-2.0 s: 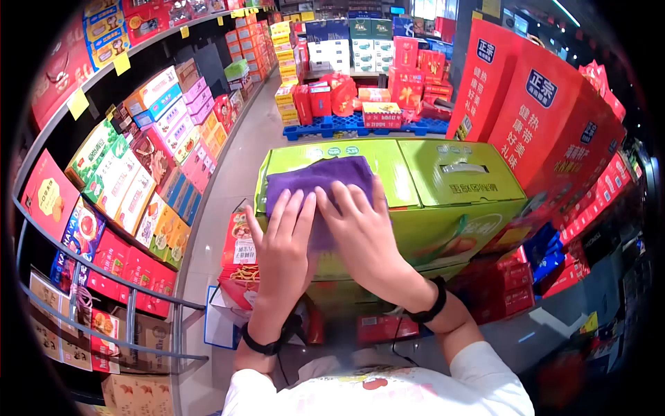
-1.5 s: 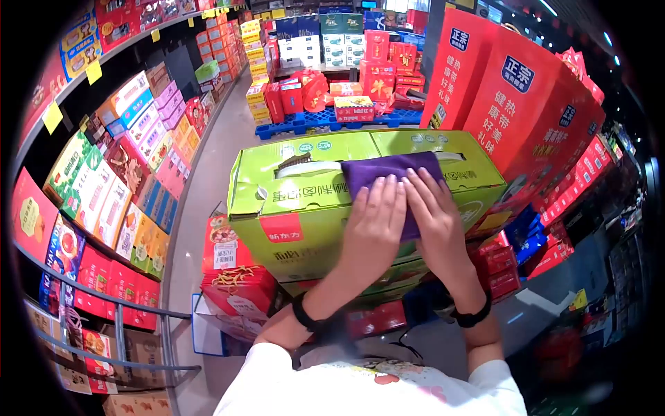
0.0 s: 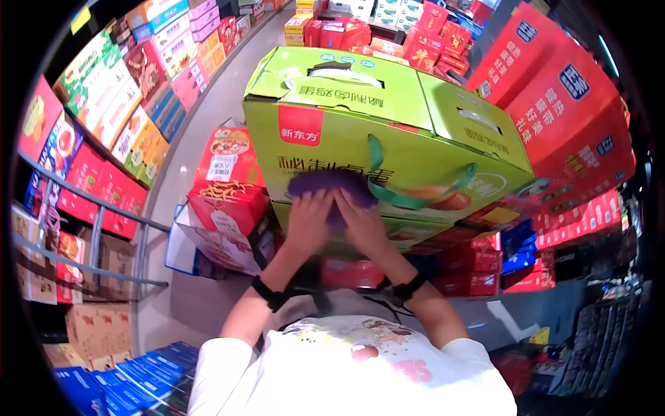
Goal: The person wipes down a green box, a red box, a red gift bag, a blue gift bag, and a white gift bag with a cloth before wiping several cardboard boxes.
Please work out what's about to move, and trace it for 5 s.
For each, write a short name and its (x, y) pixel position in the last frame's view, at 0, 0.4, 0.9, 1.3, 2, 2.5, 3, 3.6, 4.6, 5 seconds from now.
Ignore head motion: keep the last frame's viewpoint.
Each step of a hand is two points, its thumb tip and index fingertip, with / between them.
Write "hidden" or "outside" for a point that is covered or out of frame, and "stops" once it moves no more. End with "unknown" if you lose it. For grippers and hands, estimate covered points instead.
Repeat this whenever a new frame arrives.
purple cloth: (334, 194) (323, 209) (320, 204) (323, 184) (398, 217) (334, 213) (447, 246) (556, 171) (544, 173) (546, 185)
left hand: (323, 213)/(330, 189) (316, 232)/(318, 209) (314, 225)/(311, 204) (318, 206)/(317, 182) (379, 227)/(393, 207) (319, 233)/(329, 210) (442, 256)/(460, 238) (538, 190)/(555, 176) (525, 194)/(540, 172) (529, 197)/(547, 180)
right hand: (351, 221)/(336, 192) (338, 230)/(319, 204) (334, 225)/(314, 200) (335, 206)/(318, 178) (395, 235)/(402, 206) (343, 241)/(337, 212) (448, 257)/(454, 237) (552, 200)/(560, 182) (547, 190)/(553, 176) (549, 200)/(554, 186)

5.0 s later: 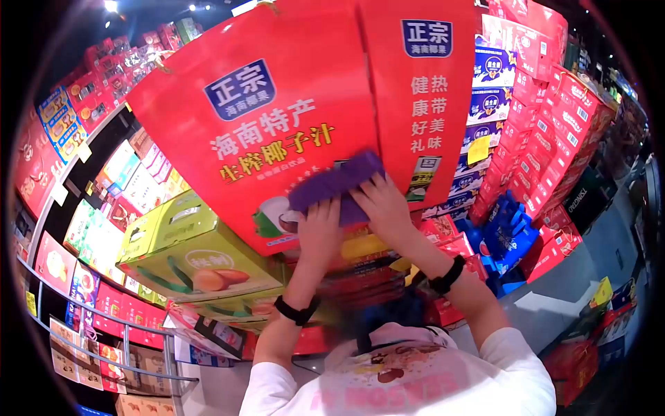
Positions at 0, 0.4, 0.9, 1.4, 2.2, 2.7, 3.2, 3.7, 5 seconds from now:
purple cloth: (338, 189) (375, 150) (343, 180) (334, 221) (302, 236) (359, 229) (349, 236) (289, 245) (268, 203)
left hand: (332, 219)/(330, 184) (368, 187)/(372, 147) (340, 217)/(340, 182) (330, 246)/(329, 218) (304, 257)/(299, 235) (353, 249)/(354, 228) (337, 256)/(342, 235) (296, 269)/(286, 243) (300, 223)/(276, 198)
right hand: (365, 201)/(351, 181) (410, 173)/(390, 139) (378, 198)/(354, 172) (356, 227)/(338, 209) (329, 241)/(312, 232) (380, 238)/(368, 223) (375, 246)/(357, 228) (321, 251)/(296, 238) (302, 212)/(280, 199)

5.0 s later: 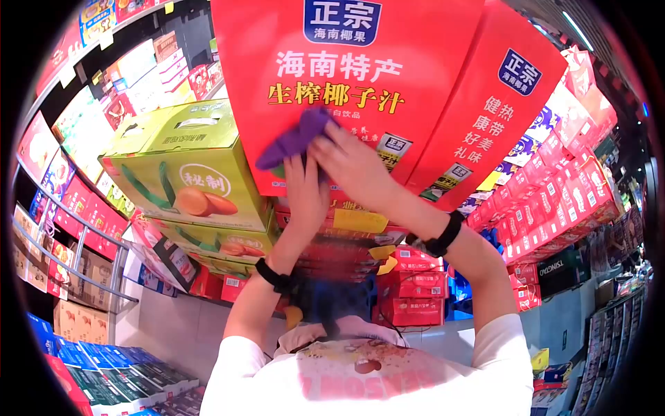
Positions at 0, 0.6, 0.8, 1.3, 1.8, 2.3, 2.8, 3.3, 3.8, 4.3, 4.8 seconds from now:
purple cloth: (297, 142) (371, 140) (379, 184) (429, 200) (438, 176) (375, 224) (338, 218) (329, 224) (328, 311) (307, 320) (262, 296)
left hand: (317, 175)/(306, 141) (344, 163)/(365, 142) (357, 194)/(374, 180) (407, 203)/(428, 194) (410, 186)/(430, 173) (358, 233)/(370, 218) (327, 233)/(334, 216) (318, 241)/(325, 223) (316, 317)/(319, 310) (294, 321)/(298, 314) (252, 304)/(255, 295)
right hand: (331, 165)/(316, 143) (386, 175)/(380, 148) (389, 207)/(386, 184) (426, 224)/(426, 199) (438, 204)/(442, 174) (383, 242)/(379, 225) (359, 233)/(350, 217) (348, 239)/(336, 224) (344, 307)/(330, 304) (326, 326)/(313, 318) (273, 311)/(264, 298)

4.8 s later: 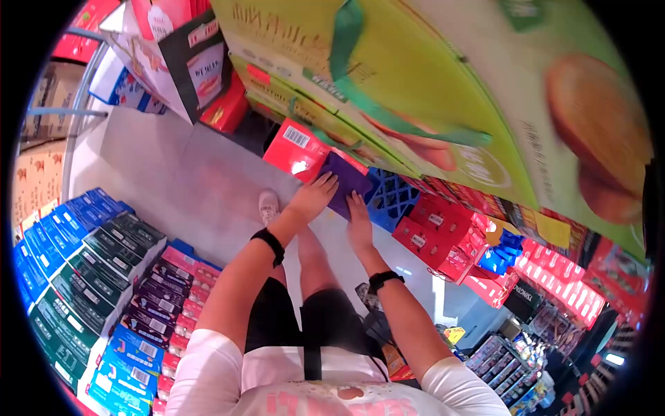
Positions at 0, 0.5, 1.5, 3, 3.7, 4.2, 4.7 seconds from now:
purple cloth: (345, 185) (305, 161) (298, 158) (318, 177) (339, 176) (278, 169) (329, 180)
left hand: (325, 193)/(334, 178) (285, 178)/(298, 158) (280, 177)/(294, 156) (304, 197)/(313, 177) (330, 198)/(337, 180) (268, 191)/(275, 169) (320, 197)/(328, 181)
right hand: (352, 214)/(348, 190) (308, 183)/(309, 159) (304, 180)/(304, 154) (326, 201)/(323, 173) (353, 199)/(343, 178) (296, 178)/(279, 163) (346, 199)/(343, 176)

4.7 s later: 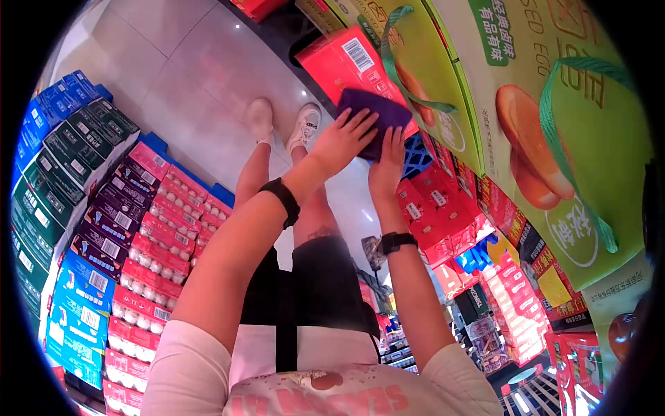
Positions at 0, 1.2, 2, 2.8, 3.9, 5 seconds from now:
purple cloth: (372, 122) (341, 101) (343, 76) (340, 96) (339, 79) (399, 111)
left hand: (354, 139)/(372, 124) (320, 116)/(343, 97) (324, 97)/(348, 76) (318, 112)/(340, 91) (324, 97)/(345, 74) (389, 126)/(406, 109)
right hand: (381, 152)/(390, 125) (339, 123)/(350, 86) (343, 101)/(359, 70) (333, 121)/(350, 86) (337, 111)/(351, 73) (390, 133)/(412, 110)

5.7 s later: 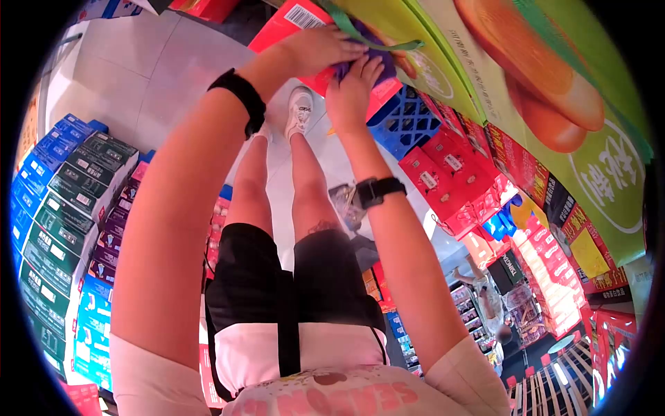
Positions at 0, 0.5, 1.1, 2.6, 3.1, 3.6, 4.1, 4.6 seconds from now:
purple cloth: (363, 54) (344, 104) (307, 73) hidden hidden hidden hidden hidden
left hand: (329, 64)/(359, 53) (319, 114)/(348, 105) (286, 97)/(308, 71) unknown
right hand: (332, 74)/(368, 55) (317, 130)/(352, 106) (310, 98)/(313, 61) unknown

